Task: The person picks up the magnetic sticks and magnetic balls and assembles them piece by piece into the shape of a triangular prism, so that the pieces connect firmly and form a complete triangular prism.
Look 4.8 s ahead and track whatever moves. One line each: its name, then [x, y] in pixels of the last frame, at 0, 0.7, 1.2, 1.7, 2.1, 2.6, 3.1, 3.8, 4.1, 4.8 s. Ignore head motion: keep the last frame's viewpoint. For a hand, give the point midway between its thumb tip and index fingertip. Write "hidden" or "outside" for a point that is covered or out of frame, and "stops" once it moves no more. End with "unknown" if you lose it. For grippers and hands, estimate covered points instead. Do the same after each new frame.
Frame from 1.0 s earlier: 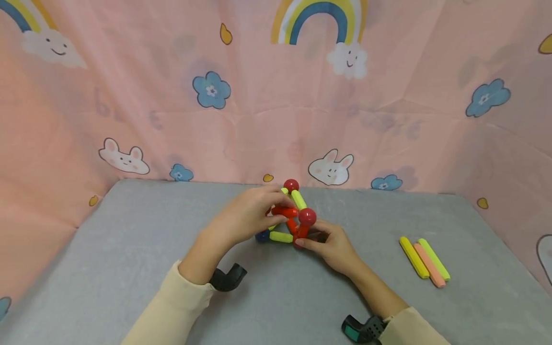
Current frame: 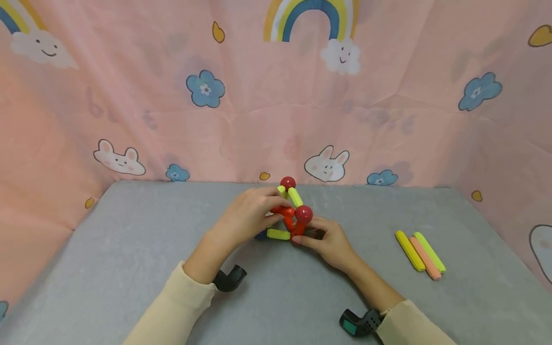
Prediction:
magnetic stick-and-ball prism frame: [288, 213] [275, 214] [279, 213] [274, 213] [274, 213] [274, 213] [276, 213] [277, 213] [279, 213] [275, 213]
short red magnetic stick: [281, 211] [271, 206] [271, 207] [260, 201] [260, 204] [260, 203] [264, 205] [266, 204] [268, 205] [263, 202]
long yellow magnetic stick: [410, 250] [410, 250] [410, 250] [409, 245] [408, 241] [388, 239] [303, 218] [293, 215] stops
left hand: [296, 215] [272, 198] [292, 198] [285, 206] [277, 215] [275, 217] [278, 220] [283, 221] [286, 221] [263, 201]
right hand: [302, 233] [296, 239] [312, 229] [372, 232] [410, 244] [391, 239] [311, 222] [296, 218] stops

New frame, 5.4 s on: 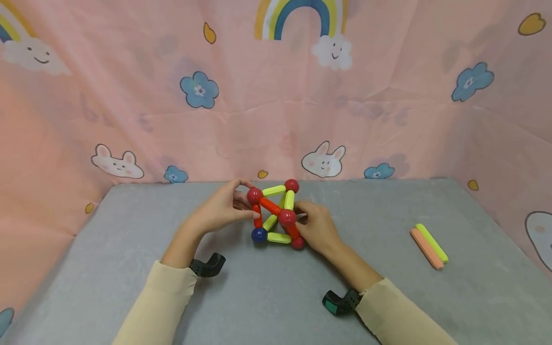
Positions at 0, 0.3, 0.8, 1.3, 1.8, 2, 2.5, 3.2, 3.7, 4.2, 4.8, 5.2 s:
short red magnetic stick: [270, 206] [269, 207] [264, 213] [265, 215] [271, 216] [271, 215] [275, 213] stops
left hand: [266, 202] [271, 209] [266, 219] [264, 221] [264, 222] [265, 222] [265, 221] [266, 223] [267, 221] [267, 221] [268, 222] [267, 225]
right hand: [298, 215] [295, 215] [290, 216] [291, 216] [292, 216] [293, 214] [290, 212] [297, 206] [293, 223] [292, 224] [310, 225] [408, 224]

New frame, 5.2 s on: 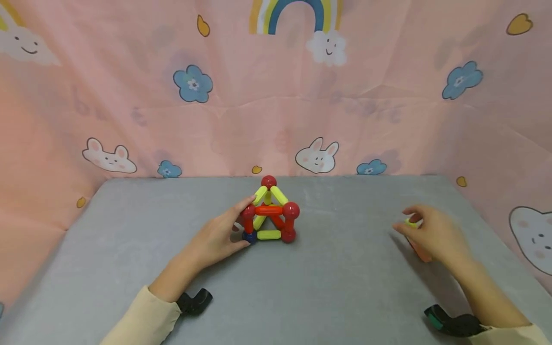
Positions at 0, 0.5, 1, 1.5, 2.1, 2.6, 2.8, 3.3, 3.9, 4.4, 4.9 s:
magnetic stick-and-ball prism frame: [268, 212] [273, 210] [284, 206] [292, 201] [292, 203] [293, 203] [292, 203] [294, 203] [295, 205] [295, 206] [301, 209]
short red magnetic stick: [269, 210] [273, 207] [284, 203] [295, 201] [295, 202] [295, 203] [296, 203] [297, 202] [297, 202] [298, 203] [314, 200]
long peach magnetic stick: [419, 248] [404, 235] [342, 211] [295, 218] [291, 217] [291, 217] [290, 216] [292, 216] [296, 216] [297, 216] hidden
left hand: [260, 220] [264, 216] [276, 211] [287, 212] [287, 213] [288, 213] [288, 214] [289, 215] [288, 212] [287, 211] [304, 222]
right hand: [398, 219] [406, 231] [341, 212] [301, 221] [297, 221] [298, 219] [297, 219] [297, 218] [332, 201] [319, 220] [329, 207]

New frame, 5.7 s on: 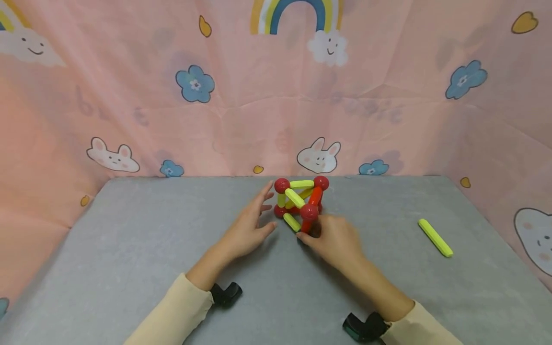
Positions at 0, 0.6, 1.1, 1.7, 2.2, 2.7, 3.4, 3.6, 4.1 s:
short red magnetic stick: [316, 196] [305, 183] stops
long lime-green magnetic stick: [436, 238] [436, 238] [436, 238] [418, 229] [356, 203] [302, 216] [296, 213] stops
right hand: [312, 232] [331, 211] [424, 213] [416, 225] [359, 204] [312, 218] [302, 214] stops

